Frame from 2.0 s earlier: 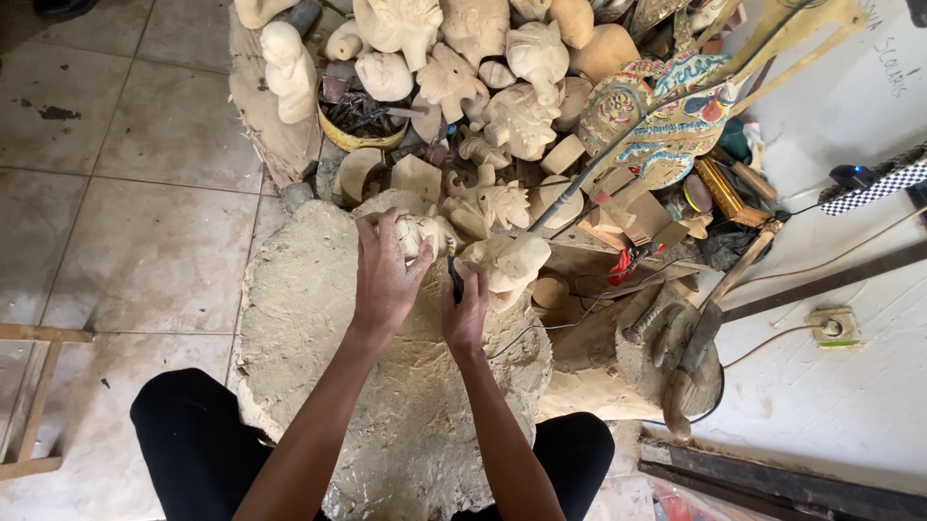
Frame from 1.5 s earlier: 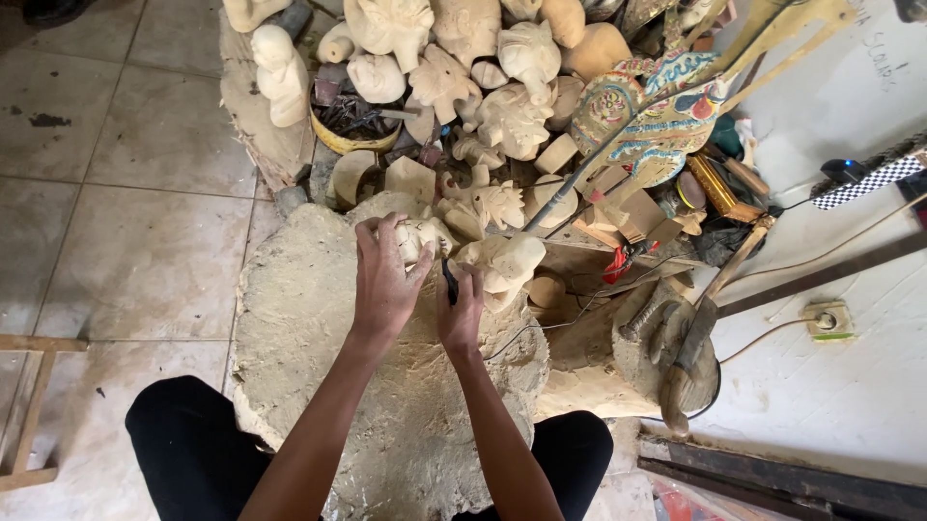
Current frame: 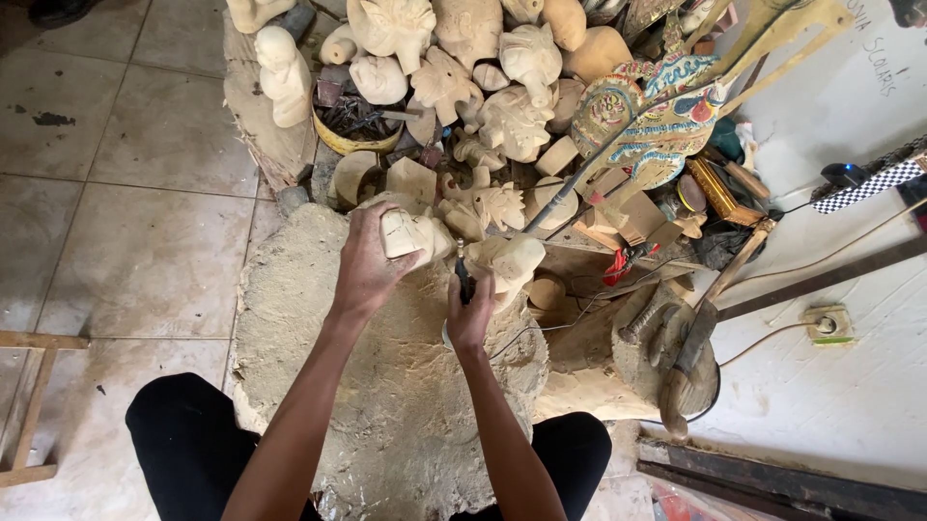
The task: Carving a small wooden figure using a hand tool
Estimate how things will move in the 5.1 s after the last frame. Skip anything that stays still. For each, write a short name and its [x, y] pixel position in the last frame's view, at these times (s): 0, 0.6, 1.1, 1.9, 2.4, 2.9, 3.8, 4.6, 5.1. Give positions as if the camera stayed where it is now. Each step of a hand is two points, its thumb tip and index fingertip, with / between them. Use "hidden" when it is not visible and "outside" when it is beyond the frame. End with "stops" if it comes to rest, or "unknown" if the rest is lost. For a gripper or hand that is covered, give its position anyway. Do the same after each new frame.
small pale wooden figure: [411, 237] [402, 252] [402, 251] [407, 252] [406, 252] [404, 253] [402, 255] [408, 251] [413, 248]
black-handled carving tool: [463, 276] [465, 287] [457, 288] [451, 288] [453, 290] [449, 291] [453, 288] stops
left hand: [422, 255]/[393, 206] [418, 233]/[387, 193] [411, 229]/[373, 194] [425, 243]/[385, 204] [419, 237]/[377, 197] [417, 244]/[375, 203] [411, 244]/[367, 207] [419, 254]/[388, 210] [428, 267]/[400, 225]
right hand: [454, 275]/[462, 265] [451, 281]/[461, 277] [445, 281]/[449, 278] [444, 286]/[447, 283] [448, 289]/[450, 278] [445, 293]/[445, 281] [448, 288]/[451, 276] stops

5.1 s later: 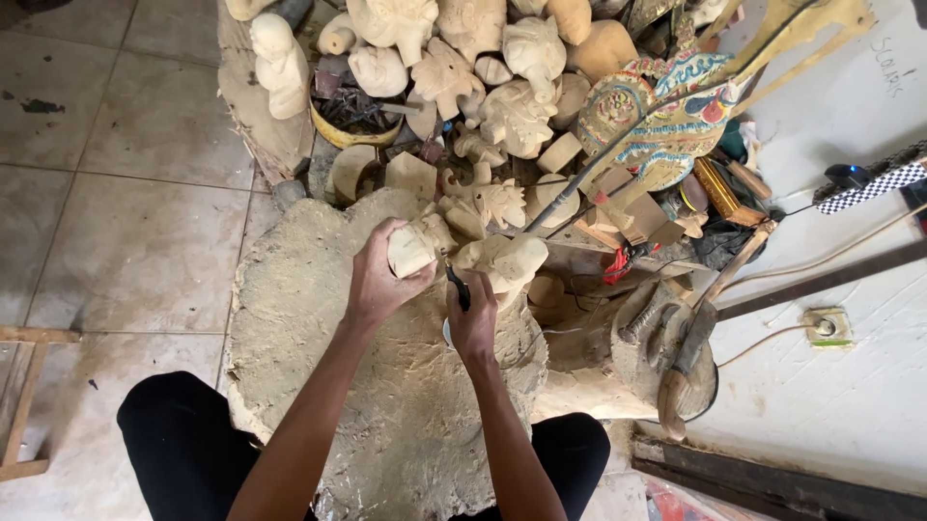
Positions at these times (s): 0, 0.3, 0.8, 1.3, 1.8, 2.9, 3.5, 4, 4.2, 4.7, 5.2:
right hand: [451, 284]/[452, 276] [448, 284]/[449, 280] [445, 286]/[445, 281] [446, 289]/[445, 282] [447, 289]/[446, 285] [445, 290]/[445, 284] [444, 298]/[444, 291] [444, 299]/[445, 289] [446, 297]/[448, 287] [447, 295]/[447, 287] [449, 300]/[450, 295]

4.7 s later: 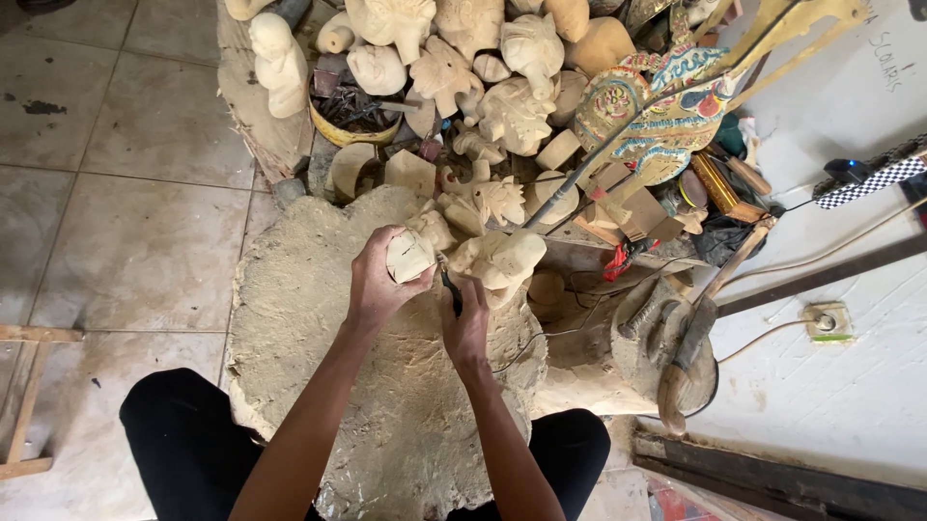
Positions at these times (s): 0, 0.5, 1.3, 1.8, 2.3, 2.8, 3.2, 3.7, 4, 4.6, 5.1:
left hand: [430, 268]/[400, 227] [432, 267]/[400, 225] [430, 262]/[402, 218] [432, 263]/[406, 214] [431, 255]/[406, 205] [435, 259]/[409, 208] [437, 257]/[409, 207] [433, 253]/[403, 203] stops

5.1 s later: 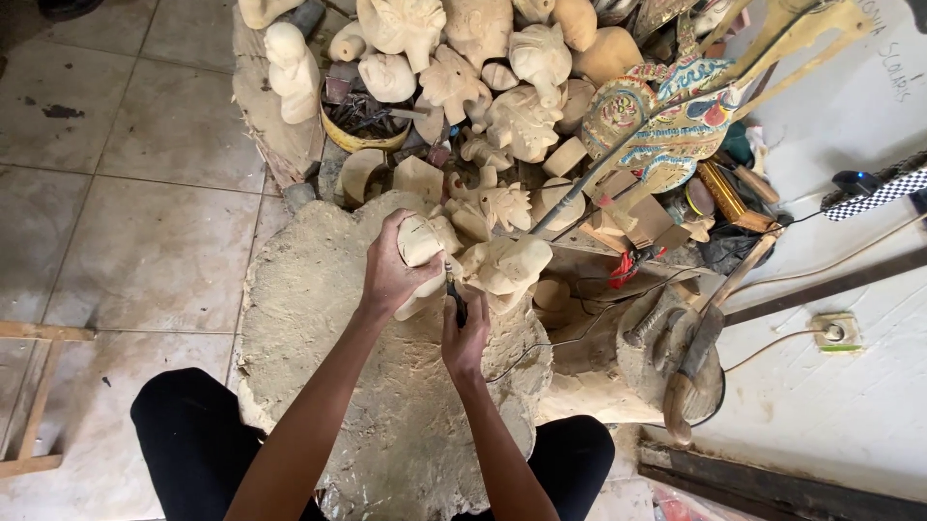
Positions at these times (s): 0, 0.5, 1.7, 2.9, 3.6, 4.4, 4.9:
black-handled carving tool: [456, 301] [453, 303] [446, 307] [447, 307] [455, 302] [440, 314] [462, 282]
left hand: [441, 257]/[410, 208] [445, 262]/[417, 213] [449, 251]/[421, 204] [444, 242]/[413, 195] [439, 238]/[407, 192] stops
right hand: [452, 297]/[455, 288] [448, 300]/[450, 292] [440, 305]/[441, 294] [441, 305]/[442, 294] [449, 301]/[452, 292] [434, 312]/[434, 296] [454, 278]/[456, 275]

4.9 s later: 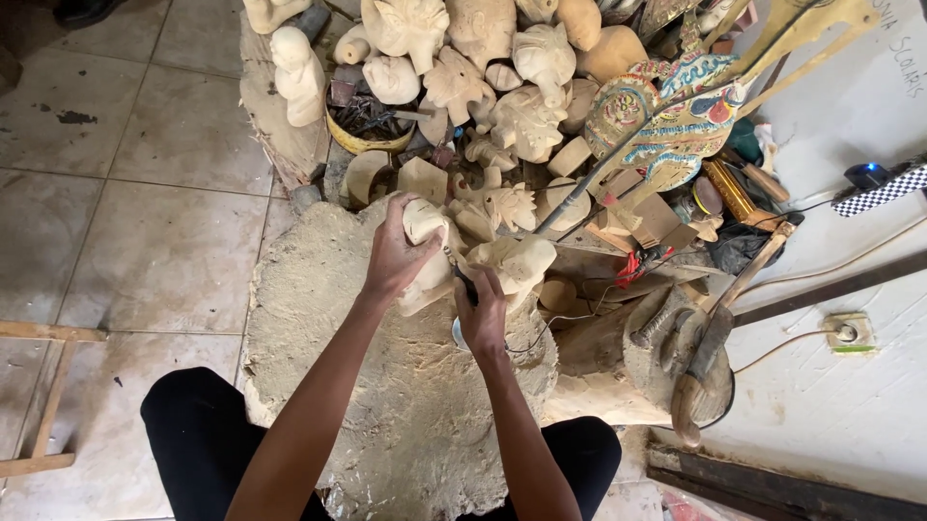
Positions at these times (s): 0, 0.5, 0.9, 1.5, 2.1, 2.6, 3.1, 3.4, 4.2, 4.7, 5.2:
black-handled carving tool: [465, 282] [459, 292] [461, 295] [452, 302] [452, 301] [458, 302] [464, 297] [466, 296] [453, 304] [451, 302] [472, 305]
left hand: [442, 232]/[419, 195] [442, 233]/[422, 195] [439, 232]/[418, 197] [434, 228]/[410, 192] [441, 232]/[419, 194] [444, 237]/[425, 196] [452, 241]/[435, 201] [451, 239]/[435, 202] [466, 247]/[448, 209] [462, 248]/[441, 206] [456, 260]/[411, 210]
right hand: [457, 278]/[459, 275] [452, 289]/[451, 283] [452, 288]/[451, 283] [446, 299]/[448, 296] [444, 298]/[446, 295] [452, 296]/[452, 292] [457, 293]/[461, 291] [462, 292]/[462, 288] [446, 301]/[447, 293] [440, 305]/[438, 296] [462, 303]/[463, 291]

